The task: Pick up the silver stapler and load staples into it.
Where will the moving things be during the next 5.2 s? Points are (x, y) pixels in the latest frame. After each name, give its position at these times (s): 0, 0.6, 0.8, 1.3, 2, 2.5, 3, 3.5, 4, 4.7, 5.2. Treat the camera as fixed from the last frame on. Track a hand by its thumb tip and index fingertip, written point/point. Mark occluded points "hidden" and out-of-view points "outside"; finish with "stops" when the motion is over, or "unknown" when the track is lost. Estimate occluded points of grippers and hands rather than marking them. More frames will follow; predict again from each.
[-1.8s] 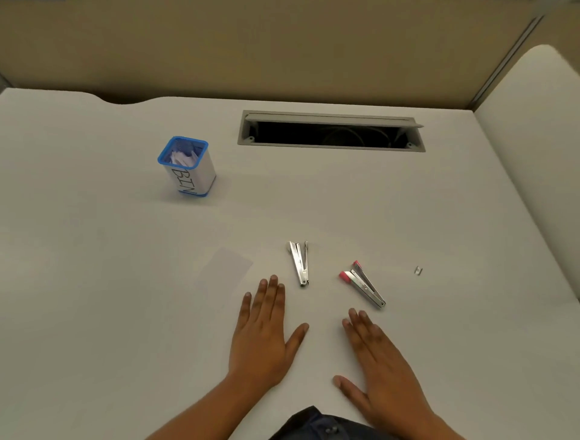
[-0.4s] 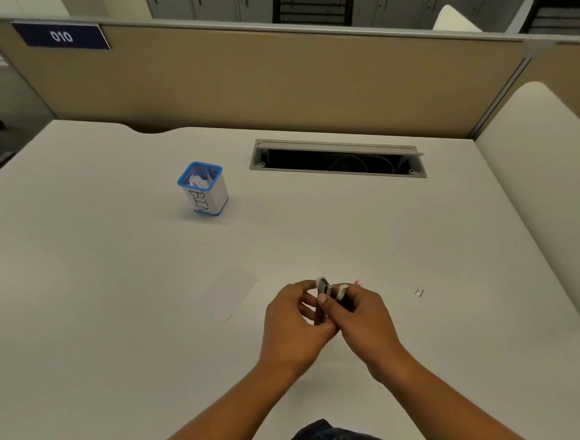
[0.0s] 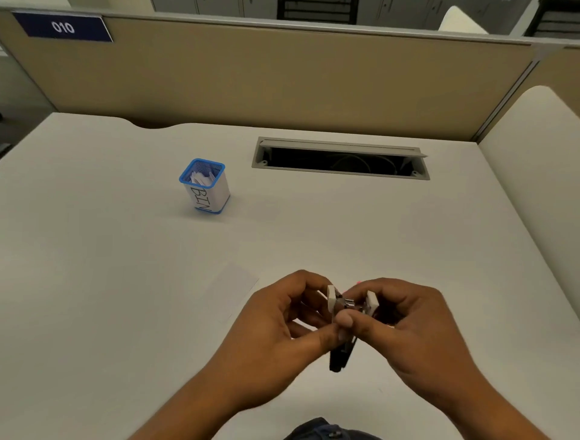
silver stapler with white tips: (345, 327) (370, 283) (364, 298) (334, 339) (329, 340) (315, 325) (319, 327) (320, 322) (321, 324) (333, 345) (337, 346)
small strip of staples: (421, 294) (421, 294) (421, 294) (421, 294) (421, 294) (421, 294) (421, 294) (406, 286) (386, 280) (365, 306) (361, 303)
left hand: (351, 325)/(342, 298) (360, 339)/(336, 307) (306, 329)/(295, 320) (353, 277)/(371, 329) (337, 274)/(359, 321) (334, 274)/(340, 310) (345, 301)/(362, 325) (338, 291)/(366, 317) (341, 293)/(370, 320) (344, 292)/(370, 333) (341, 290)/(365, 323)
right hand: (338, 312)/(337, 297) (462, 235)/(419, 269) (434, 246)/(420, 283) (381, 242)/(351, 271) (345, 291)/(347, 296) (342, 301)/(342, 292) (437, 299)/(431, 287) (408, 287)/(406, 284) (390, 290)/(387, 278) (359, 320)/(364, 318) (357, 314)/(360, 310)

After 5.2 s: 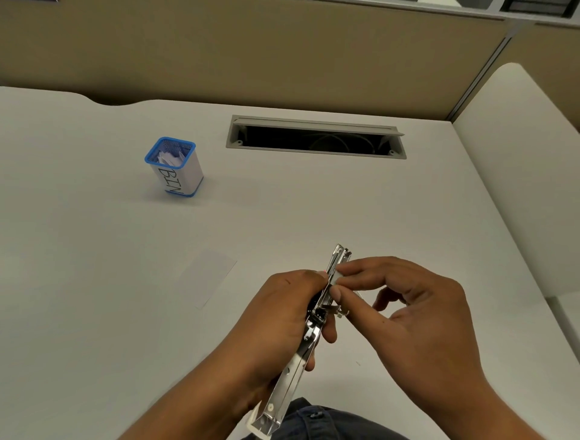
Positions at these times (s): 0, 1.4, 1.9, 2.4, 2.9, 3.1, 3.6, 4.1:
silver stapler with white tips: (314, 324) (312, 318) (308, 322) (309, 326) (308, 319) (303, 297) (297, 323) (332, 292)
left hand: (317, 267)/(341, 299) (324, 265)/(340, 306) (320, 272)/(356, 303) (327, 273)/(346, 321) (326, 261)/(343, 304) (304, 244)/(320, 282) unknown
right hand: (333, 290)/(335, 286) (346, 287)/(324, 283) (372, 257)/(364, 234) (334, 290)/(344, 230) (341, 270)/(351, 227) (323, 281)/(334, 239) (285, 352)/(281, 263) (323, 280)/(311, 267)

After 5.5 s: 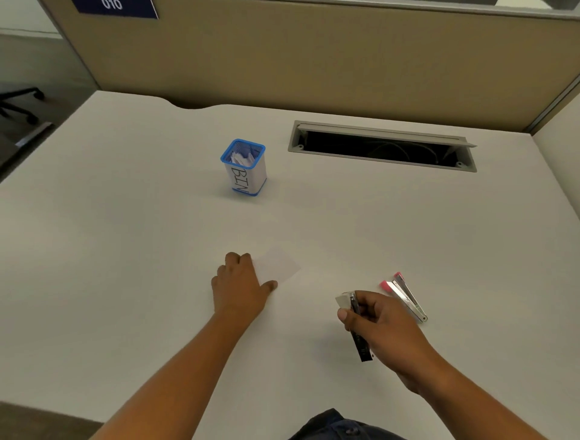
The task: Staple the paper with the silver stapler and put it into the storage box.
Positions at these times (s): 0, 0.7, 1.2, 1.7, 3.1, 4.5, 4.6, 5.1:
silver stapler with white tips: (355, 325) (379, 315) (406, 316) (444, 312) (465, 296) (464, 307) (463, 310) (433, 334)
small white sheet of paper: (270, 270) (324, 294) (345, 295) (371, 296) (397, 286) (377, 309) (371, 306) (350, 275)
left hand: (273, 280)/(247, 262) (315, 278)/(328, 300) (336, 294)/(342, 280) (345, 282)/(350, 268) (392, 279)/(393, 261) (375, 249)/(379, 248) (366, 244)/(369, 245) (358, 263)/(369, 265)
right hand: (337, 309)/(337, 307) (341, 297)/(342, 290) (368, 295)/(366, 288) (390, 296)/(390, 277) (427, 265)/(409, 268) (395, 301)/(398, 310) (393, 312)/(397, 313) (389, 300)/(374, 321)

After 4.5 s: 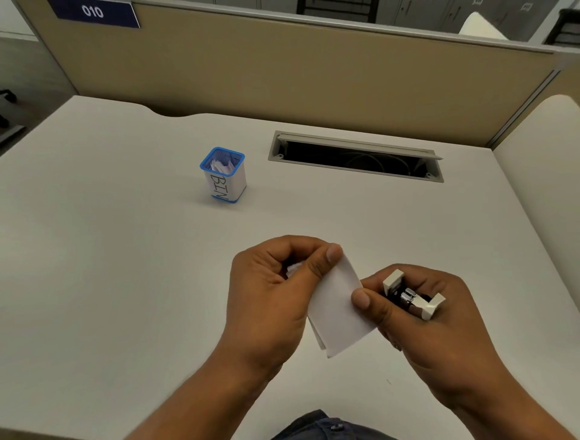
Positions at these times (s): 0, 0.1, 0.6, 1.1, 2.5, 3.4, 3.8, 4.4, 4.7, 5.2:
silver stapler with white tips: (411, 299) (410, 302) (386, 326) (369, 325) (371, 316) (339, 300) (330, 285) hidden hidden hidden
small white sheet of paper: (337, 304) (332, 301) (316, 274) (324, 280) (338, 268) (293, 272) (278, 292) (248, 280) (231, 284) (263, 297)
left hand: (335, 249)/(339, 248) (327, 244)/(331, 245) (322, 263)/(334, 265) (331, 261)/(324, 289) (375, 289)/(357, 291) (276, 272)/(284, 267) (259, 288)/(268, 287) (235, 281)/(242, 276) (235, 281)/(242, 264) (233, 302)/(265, 269)
right hand: (352, 295)/(356, 305) (350, 305)/(355, 307) (347, 295)/(336, 317) (368, 295)/(332, 281) (355, 283)/(336, 272) (325, 283)/(329, 271) (316, 279)/(326, 278) (283, 274)/(277, 273) (252, 284)/(245, 270) (276, 289)/(264, 296)

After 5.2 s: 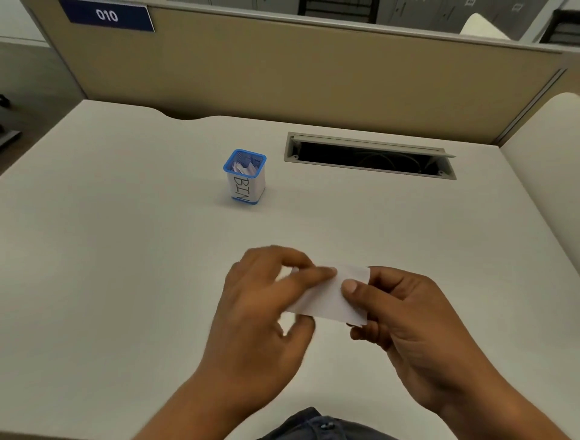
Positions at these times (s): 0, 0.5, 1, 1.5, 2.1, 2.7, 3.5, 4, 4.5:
small white sheet of paper: (330, 294) (380, 315) (387, 312) (365, 303) (334, 287) (302, 278) (250, 189) hidden hidden
left hand: (299, 300)/(330, 267) (369, 283)/(377, 292) (382, 294)/(381, 281) (345, 299)/(358, 305) (330, 280)/(332, 274) (277, 259)/(301, 263) (242, 181)/(242, 182) unknown
right hand: (341, 286)/(331, 293) (387, 304)/(376, 296) (422, 296)/(396, 286) (372, 296)/(393, 305) (339, 282)/(334, 257) (313, 268)/(309, 274) (289, 221)/(293, 227) unknown

